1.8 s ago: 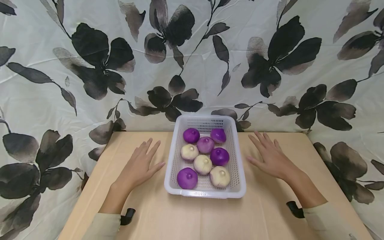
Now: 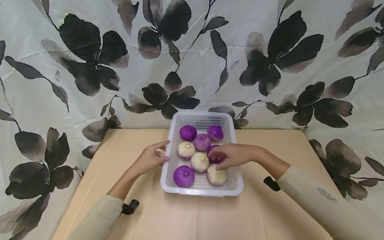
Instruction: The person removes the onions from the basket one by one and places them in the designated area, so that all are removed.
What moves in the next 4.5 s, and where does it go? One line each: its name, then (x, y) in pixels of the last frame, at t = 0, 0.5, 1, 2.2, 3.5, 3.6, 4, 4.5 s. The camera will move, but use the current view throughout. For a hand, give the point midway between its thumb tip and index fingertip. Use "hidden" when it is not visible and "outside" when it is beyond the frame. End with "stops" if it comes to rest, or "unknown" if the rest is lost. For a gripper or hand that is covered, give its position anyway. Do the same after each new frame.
white onion: (217, 175) (217, 175) (215, 177) (213, 179) (233, 146) (237, 142) (247, 133) (247, 134)
right hand: (211, 165) (213, 169) (214, 175) (211, 181) (231, 146) (235, 142) (246, 132) (246, 133)

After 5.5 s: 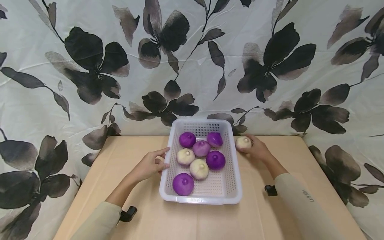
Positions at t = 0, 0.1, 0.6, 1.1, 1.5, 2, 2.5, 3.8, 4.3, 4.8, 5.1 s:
purple onion: (183, 184) (183, 184) (183, 184) (183, 184) (183, 184) (183, 184) (183, 184) (182, 184) (183, 184) (189, 176) (196, 168)
right hand: (243, 142) (243, 142) (243, 134) (230, 132) (216, 142) (199, 160) (186, 175) (179, 185) (181, 184) (186, 177) (193, 171)

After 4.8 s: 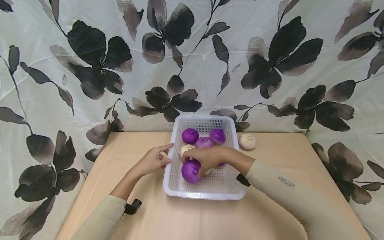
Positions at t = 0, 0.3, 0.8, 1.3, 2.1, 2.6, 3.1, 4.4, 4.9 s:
purple onion: (192, 171) (199, 164) (220, 149) (254, 132) (274, 139) (272, 142) (272, 142) hidden (270, 141)
right hand: (190, 173) (197, 166) (219, 148) (255, 130) (276, 134) (275, 136) (276, 137) (242, 129) (213, 145)

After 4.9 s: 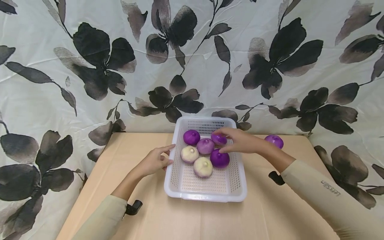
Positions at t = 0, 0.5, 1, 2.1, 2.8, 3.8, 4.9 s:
white onion: (203, 167) (203, 167) (204, 165) (203, 166) (200, 171) (216, 157) (292, 132)
right hand: (215, 144) (205, 157) (204, 164) (200, 166) (194, 173) (209, 157) (292, 127)

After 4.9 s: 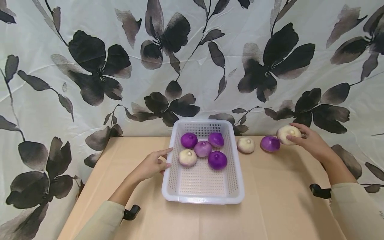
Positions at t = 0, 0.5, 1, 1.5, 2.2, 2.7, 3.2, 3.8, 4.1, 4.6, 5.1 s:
white onion: (289, 135) (297, 141) (291, 144) stops
right hand: (289, 130) (303, 136) (299, 140) (297, 139) (298, 140) (304, 139) (293, 129) (249, 130) (230, 134) (211, 147) (212, 158)

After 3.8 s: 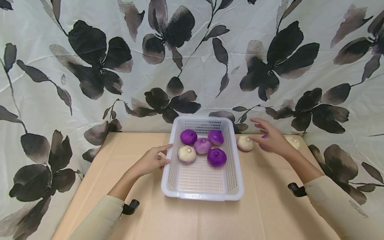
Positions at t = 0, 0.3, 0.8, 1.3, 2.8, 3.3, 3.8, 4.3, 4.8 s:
dark purple onion: (217, 157) (217, 157) (217, 157) (217, 157) (215, 153) (232, 146) (253, 146) (251, 158) (250, 160)
right hand: (250, 128) (231, 132) (211, 145) (212, 156) (209, 154) (229, 144) (253, 142) (252, 154) (251, 157)

